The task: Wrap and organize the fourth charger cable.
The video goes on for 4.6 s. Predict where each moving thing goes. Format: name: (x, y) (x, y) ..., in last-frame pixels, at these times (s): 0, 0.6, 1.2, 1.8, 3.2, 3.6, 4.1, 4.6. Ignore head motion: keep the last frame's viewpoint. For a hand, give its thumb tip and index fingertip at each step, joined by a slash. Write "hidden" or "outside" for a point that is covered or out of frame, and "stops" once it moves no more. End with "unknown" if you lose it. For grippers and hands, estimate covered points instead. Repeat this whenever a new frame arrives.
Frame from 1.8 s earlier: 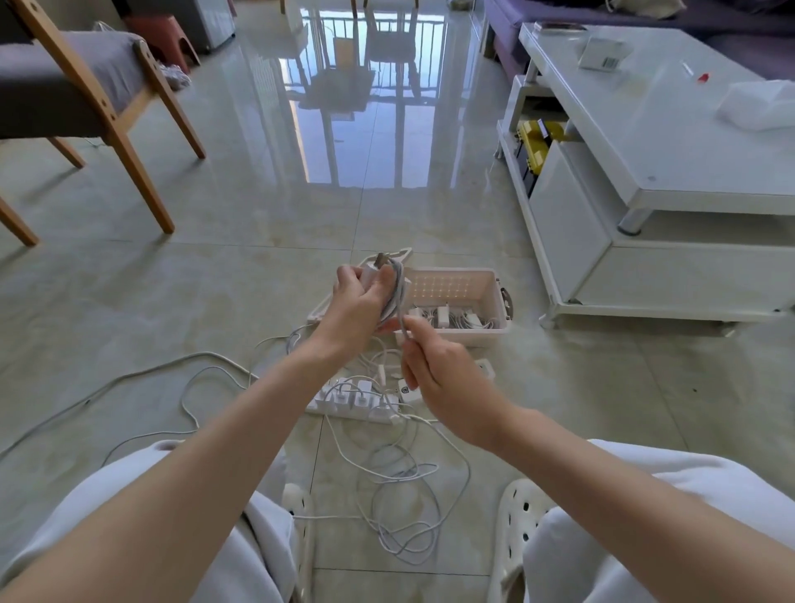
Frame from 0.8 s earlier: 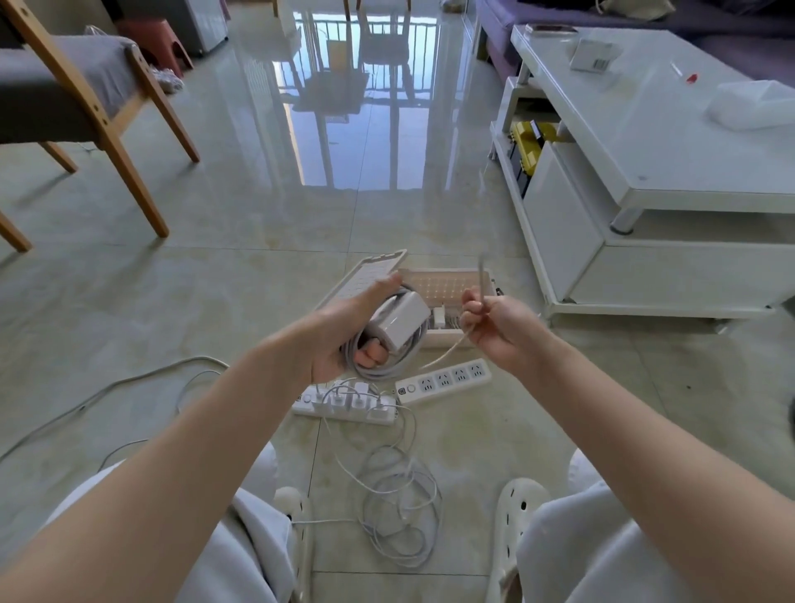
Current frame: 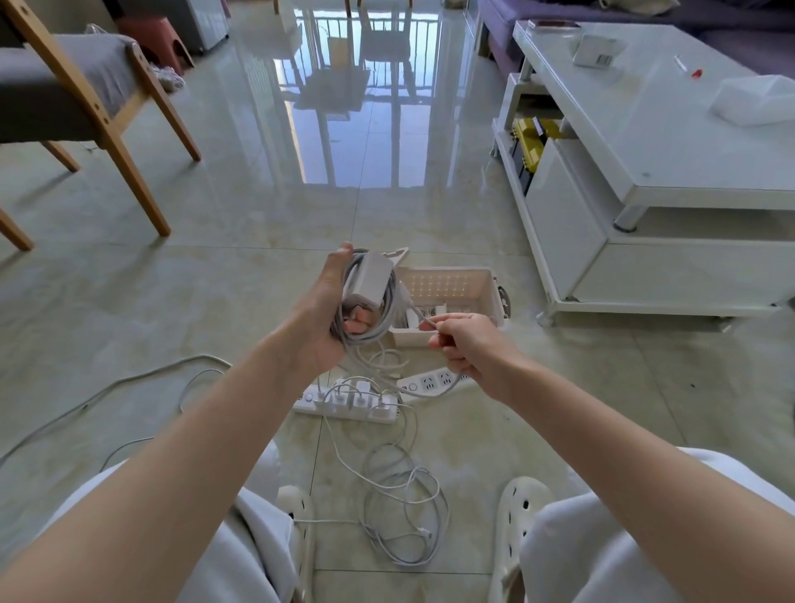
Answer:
white charger with cable: (370, 290) (376, 297) (394, 324) (419, 435) (379, 549) (393, 556) (391, 583) (404, 563)
left hand: (357, 246)/(382, 282) (365, 260)/(390, 298) (378, 288)/(403, 331) (405, 398)/(430, 425) (363, 514)/(388, 547) (384, 522)/(419, 563) (380, 541)/(404, 588) (406, 537)/(416, 554)
right hand: (443, 333)/(421, 330) (403, 355)/(389, 361) (402, 327)/(408, 325) (466, 378)/(455, 386) outside (428, 586)/outside outside (419, 597)/outside

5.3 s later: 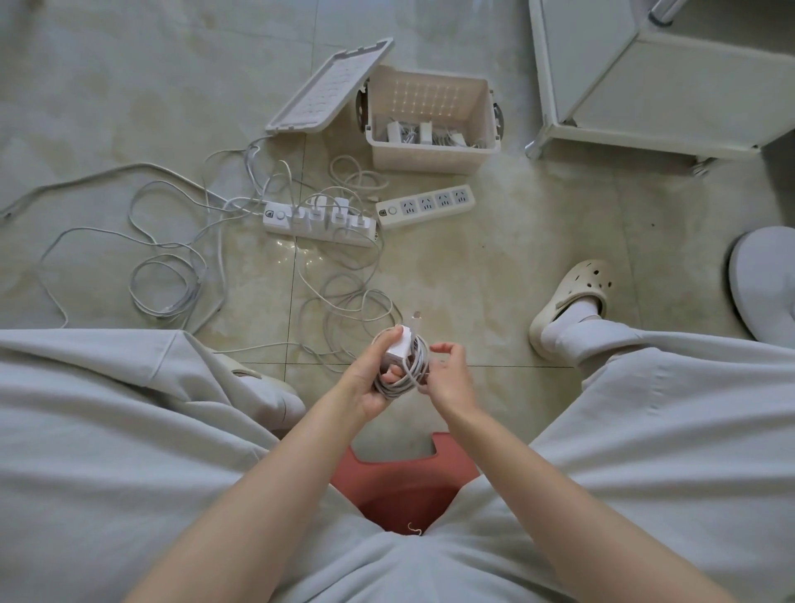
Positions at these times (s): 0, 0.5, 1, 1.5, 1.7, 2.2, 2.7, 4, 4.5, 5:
white charger with cable: (401, 356) (393, 348) (361, 327) (359, 332) (383, 317) (398, 291) (393, 295) (389, 307) (399, 310) (378, 243)
left hand: (404, 331)/(407, 348) (398, 326)/(404, 347) (365, 307)/(370, 317) (364, 311)/(363, 327) (389, 295)/(387, 310) (404, 273)/(407, 285) (392, 271)/(405, 293) (389, 281)/(402, 300) (408, 279)/(412, 291) (377, 224)/(387, 234)
right hand: (419, 359)/(426, 350) (411, 334)/(407, 336) (400, 279)/(394, 279) (428, 309)/(421, 317) (449, 305)/(442, 317) (433, 304)/(422, 308) (402, 307)/(397, 307) (404, 318)/(405, 302) (408, 283)/(406, 276) (405, 224)/(410, 222)

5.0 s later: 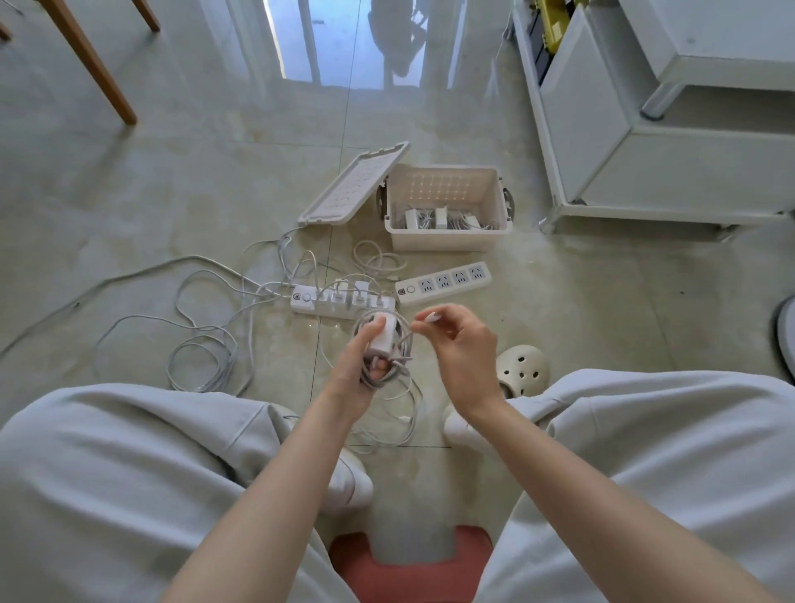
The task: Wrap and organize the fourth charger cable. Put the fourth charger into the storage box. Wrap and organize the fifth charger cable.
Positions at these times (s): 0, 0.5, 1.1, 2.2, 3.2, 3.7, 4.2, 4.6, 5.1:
white charger with cable: (385, 342) (413, 289) (429, 224) (424, 222) (399, 214) stops
white charger with cable: (360, 292) (360, 292) (360, 292) (360, 292) (360, 292) (354, 299) (358, 319) (363, 311) (363, 312)
left hand: (387, 319)/(396, 327) (423, 264)/(406, 247) (409, 217)/(413, 191) (375, 265)/(389, 258) (383, 255)/(383, 256) (358, 293)/(360, 284) (361, 313)/(368, 301) (366, 299)/(371, 296) (367, 301)/(373, 299)
right hand: (411, 322)/(415, 321) (436, 270)/(408, 287) (417, 194)/(417, 210) (415, 223)/(435, 202) (388, 217)/(387, 200) (358, 309)/(363, 298) (360, 322)/(384, 302) (370, 312)/(378, 322) (390, 328)/(382, 309)

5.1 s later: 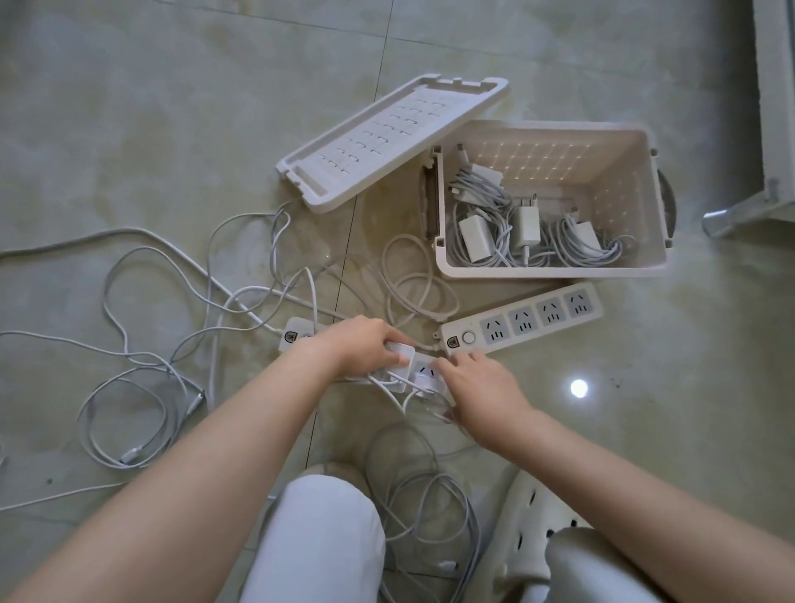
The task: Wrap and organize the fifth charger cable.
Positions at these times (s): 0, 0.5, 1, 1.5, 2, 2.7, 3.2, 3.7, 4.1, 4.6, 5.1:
white charger with cable: (397, 362) (401, 365) (404, 368) (464, 394) (416, 406) (470, 377) (569, 343) (639, 314) (612, 423) (505, 495) (494, 513)
left hand: (408, 354)/(417, 340) (411, 354)/(417, 342) (415, 361)/(417, 344) (455, 349)/(445, 363) (429, 366)/(431, 378) (451, 375)/(431, 382) (640, 465)/(574, 318) outside/(778, 431) outside/(630, 492) (519, 510)/(554, 557) outside/(572, 549)
right hand: (441, 400)/(430, 359) (423, 391)/(424, 374) (444, 385)/(427, 365) (470, 411)/(468, 403) (472, 395)/(446, 396) (493, 353)/(467, 354) (615, 230)/(579, 259) outside unknown

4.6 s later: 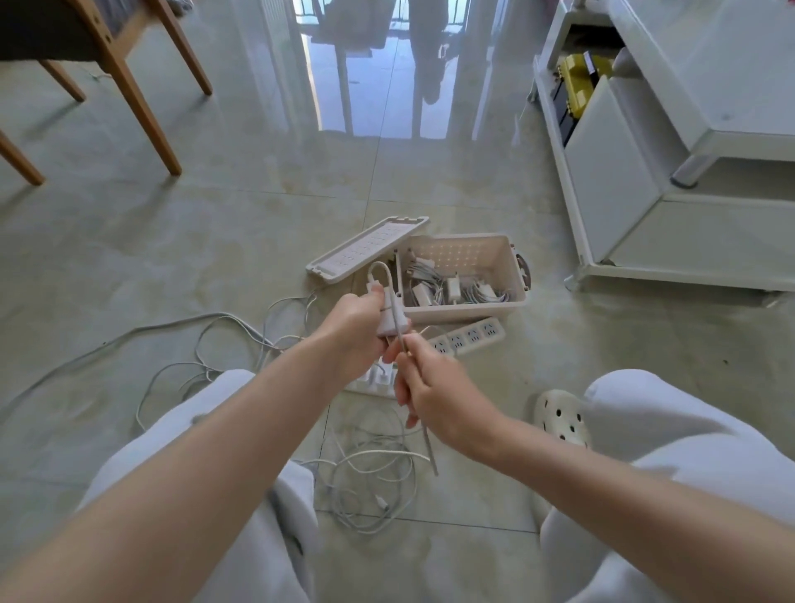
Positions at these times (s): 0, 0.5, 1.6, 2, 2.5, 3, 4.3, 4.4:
white charger with cable: (391, 313) (397, 337) (403, 348) (409, 327) (430, 317) (396, 356) (441, 339) (432, 354)
left hand: (380, 285)/(396, 310) (387, 316)/(404, 316) (408, 324)/(389, 339) (397, 314)/(415, 329) (441, 301)/(450, 327) (402, 346)/(368, 363) (450, 315)/(451, 354) (449, 329)/(439, 368)
right hand: (395, 350)/(384, 363) (421, 381)/(427, 401) (412, 368)/(406, 375) (428, 381)/(418, 392) (420, 364)/(433, 398) (450, 340)/(465, 350) (450, 356)/(447, 362) (460, 354)/(450, 359)

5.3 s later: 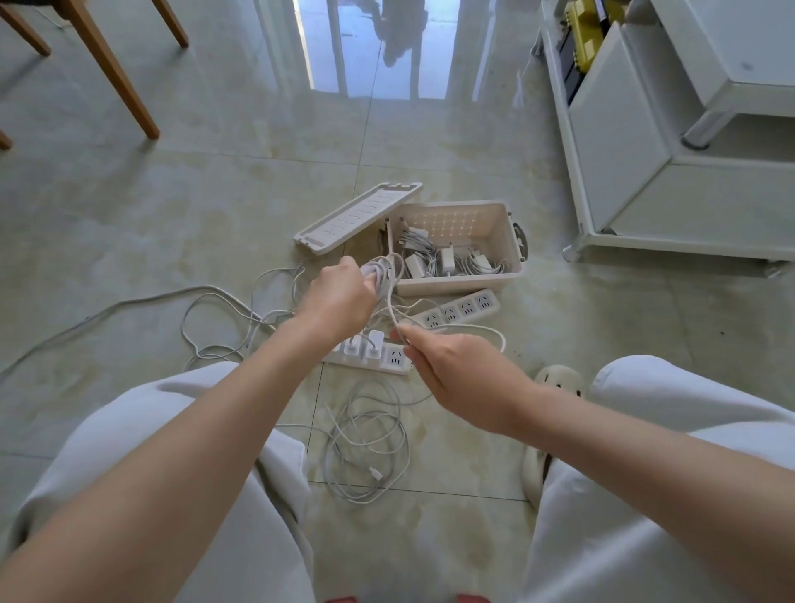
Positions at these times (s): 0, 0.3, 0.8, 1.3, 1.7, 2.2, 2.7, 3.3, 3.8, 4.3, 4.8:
white charger with cable: (379, 279) (384, 273) (399, 274) (410, 273) (384, 351) (370, 285) (403, 265) (410, 297) (394, 334) (405, 290) (399, 283)
left hand: (369, 263)/(352, 275) (372, 277)/(367, 275) (385, 274)/(401, 284) (409, 266)/(413, 294) (399, 327)/(382, 353) (365, 270)/(347, 290) (394, 255)/(400, 273) (416, 282)/(425, 306) (402, 316)/(381, 332) (403, 275)/(381, 278) (395, 266)/(377, 272)
right hand: (405, 346)/(389, 327) (415, 333)/(391, 312) (415, 355)/(391, 335) (441, 335)/(422, 329) (455, 317)/(453, 324) (421, 327)/(404, 320) (406, 351)/(396, 355) (425, 325)/(442, 339) (432, 318)/(442, 322) (444, 285)/(439, 295) (447, 277)/(444, 285)

